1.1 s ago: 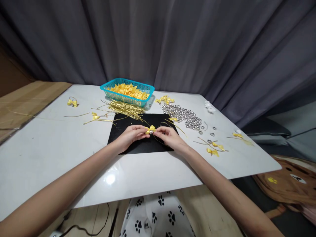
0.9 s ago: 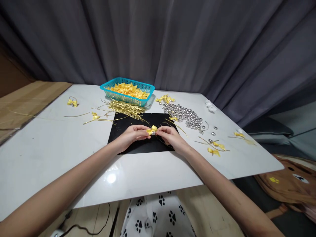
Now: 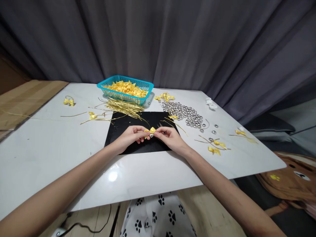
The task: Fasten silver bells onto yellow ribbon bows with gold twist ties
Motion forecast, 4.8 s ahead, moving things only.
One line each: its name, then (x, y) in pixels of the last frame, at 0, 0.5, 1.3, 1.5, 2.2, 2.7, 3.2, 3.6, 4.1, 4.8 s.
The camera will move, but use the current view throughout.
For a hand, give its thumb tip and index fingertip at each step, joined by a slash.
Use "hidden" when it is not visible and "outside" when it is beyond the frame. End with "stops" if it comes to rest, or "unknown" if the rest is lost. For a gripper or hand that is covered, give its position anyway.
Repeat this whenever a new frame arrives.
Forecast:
yellow ribbon bow with silver bell: (152, 132) (151, 135) (152, 136) (152, 137) (153, 138) (153, 131) (153, 133) (152, 135) (152, 136) (150, 140)
thin gold thread with needle: hidden hidden hidden hidden hidden hidden (159, 146) (158, 146) (157, 147) (174, 120)
left hand: (152, 133)/(150, 137) (153, 133)/(151, 135) (152, 140)/(152, 136) (150, 142)/(151, 135) (152, 137)/(153, 138) (153, 129)/(154, 136) (154, 131)/(151, 137) (154, 133)/(152, 139) (153, 133)/(153, 131) (148, 141)/(153, 139)
right hand: (153, 132)/(154, 136) (153, 136)/(155, 142) (154, 136)/(157, 139) (155, 136)/(157, 139) (156, 132)/(157, 139) (152, 140)/(150, 139) (155, 136)/(157, 139) (154, 134)/(156, 137) (154, 137)/(157, 139) (201, 72)/(204, 75)

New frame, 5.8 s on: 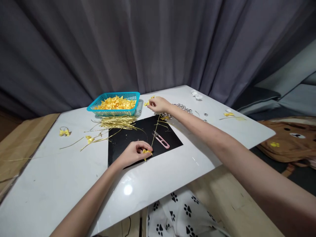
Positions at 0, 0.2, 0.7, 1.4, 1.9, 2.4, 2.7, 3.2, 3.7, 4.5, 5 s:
yellow ribbon bow with silver bell: (146, 153) (148, 152) (152, 159) stops
thin gold thread with needle: (156, 129) (155, 128) (154, 139) (154, 142) (153, 141) (152, 146) (153, 146) (151, 147) (150, 148) (143, 141) (150, 146)
left hand: (152, 153)/(152, 153) (151, 154)/(152, 151) (140, 135)/(142, 129) (123, 128)/(128, 131) (131, 130)/(135, 134) (128, 127)/(133, 130) (123, 128)/(126, 128) (127, 129)/(130, 131) (133, 131)/(134, 136) (126, 133)/(125, 131) (128, 136)/(130, 129)
right hand: (149, 107)/(151, 107) (147, 104)/(150, 104) (142, 120)/(142, 120) (130, 118)/(129, 120) (132, 111)/(134, 115) (135, 131)/(131, 131) (135, 129)/(130, 128) (132, 134)/(127, 126) (137, 136)/(133, 138) (139, 127)/(138, 130) (143, 125)/(140, 125)

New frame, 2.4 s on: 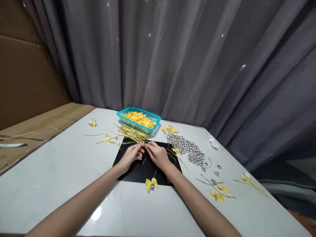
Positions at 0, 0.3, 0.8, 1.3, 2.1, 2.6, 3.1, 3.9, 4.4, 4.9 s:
thin gold thread with needle: (156, 171) (156, 171) (155, 172) (155, 172) (150, 162) (155, 170) stops
left hand: (144, 143)/(145, 147) (139, 141)/(140, 142) (142, 144)/(144, 147) (146, 148)/(145, 153) (139, 146)/(140, 145) (140, 150)/(144, 145) (145, 149)/(149, 145) (145, 146)/(148, 147) (149, 152)/(149, 157) (153, 152)/(153, 146)
right hand: (146, 148)/(142, 147) (147, 147)/(143, 144) (144, 150)/(142, 141) (148, 155)/(144, 154) (153, 147)/(151, 149) (156, 146)/(154, 146) (158, 145)/(157, 144) (158, 145)/(157, 146) (163, 144)/(165, 146) (159, 146)/(162, 149)

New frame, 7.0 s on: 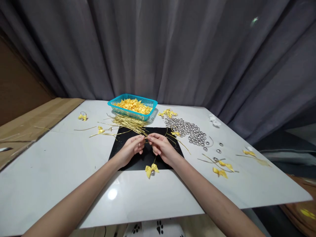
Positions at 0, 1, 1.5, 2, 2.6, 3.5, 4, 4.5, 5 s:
yellow ribbon bow with silver bell: (152, 170) (152, 170) (152, 170) (152, 170) (152, 170) (152, 170) (152, 170) (156, 155) (150, 152)
thin gold thread with needle: (155, 159) (155, 159) (155, 159) (155, 159) (154, 159) (155, 158) (160, 152) (163, 149) (155, 156)
left hand: (146, 137)/(143, 144) (146, 139)/(146, 144) (147, 139)/(147, 145) (147, 140)/(147, 146) (147, 141)/(147, 146) (148, 140)/(147, 143) (155, 173)/(150, 165) (155, 154)/(155, 155) (153, 149)/(153, 150)
right hand: (148, 137)/(148, 138) (148, 139)/(150, 142) (147, 140)/(149, 143) (147, 140)/(148, 143) (148, 139)/(148, 143) (147, 138)/(149, 140) (157, 133)/(159, 134) (162, 156)/(165, 157) (151, 150)/(153, 152)

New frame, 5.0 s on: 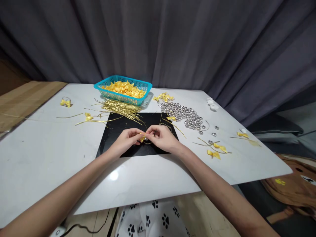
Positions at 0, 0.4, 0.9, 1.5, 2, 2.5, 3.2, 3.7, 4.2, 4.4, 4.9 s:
yellow ribbon bow with silver bell: (144, 138) (144, 139) (144, 138) (144, 138) (146, 138) (146, 139) (146, 136) (146, 140) (146, 141) (147, 142) (146, 147)
thin gold thread with needle: (149, 142) (147, 142) (148, 141) (148, 142) (149, 142) (150, 140) (150, 137) (151, 137) (150, 135) (155, 137) (154, 124)
left hand: (146, 135)/(147, 136) (145, 135)/(146, 137) (146, 135)/(146, 135) (146, 136)/(142, 131) (147, 137)/(147, 135) (148, 138)/(146, 142) (148, 136)/(145, 140) (148, 139)/(145, 142) (148, 141)/(144, 143) (149, 143)/(144, 146) (148, 147)/(144, 150)
right hand: (145, 136)/(147, 138) (144, 135)/(146, 137) (146, 134)/(147, 136) (147, 136)/(147, 138) (148, 137)/(149, 140) (149, 136)/(147, 138) (150, 137)/(151, 138) (150, 137)/(152, 138) (150, 132)/(153, 133) (156, 132)/(164, 136) (157, 105)/(163, 106)

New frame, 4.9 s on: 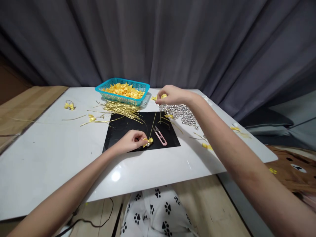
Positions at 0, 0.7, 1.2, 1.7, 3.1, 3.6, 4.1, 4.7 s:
yellow ribbon bow with silver bell: (148, 142) (142, 125) (144, 133) (143, 129) (149, 141) (145, 132) (148, 135) (144, 130)
thin gold thread with needle: (154, 122) (149, 146) (171, 139) (159, 147) (145, 122) (149, 153) (153, 158) (155, 150)
left hand: (149, 142)/(145, 145) (143, 126)/(140, 129) (143, 132)/(141, 135) (144, 129)/(141, 132) (150, 141)/(146, 144) (147, 132)/(143, 136) (148, 134)/(146, 137) (142, 131)/(142, 132)
right hand: (156, 104)/(161, 105) (159, 171)/(164, 179) (194, 145)/(196, 152) (176, 173)/(175, 181) (140, 93)/(144, 103) (155, 188)/(161, 195) (158, 186)/(160, 193) (166, 172)/(168, 180)

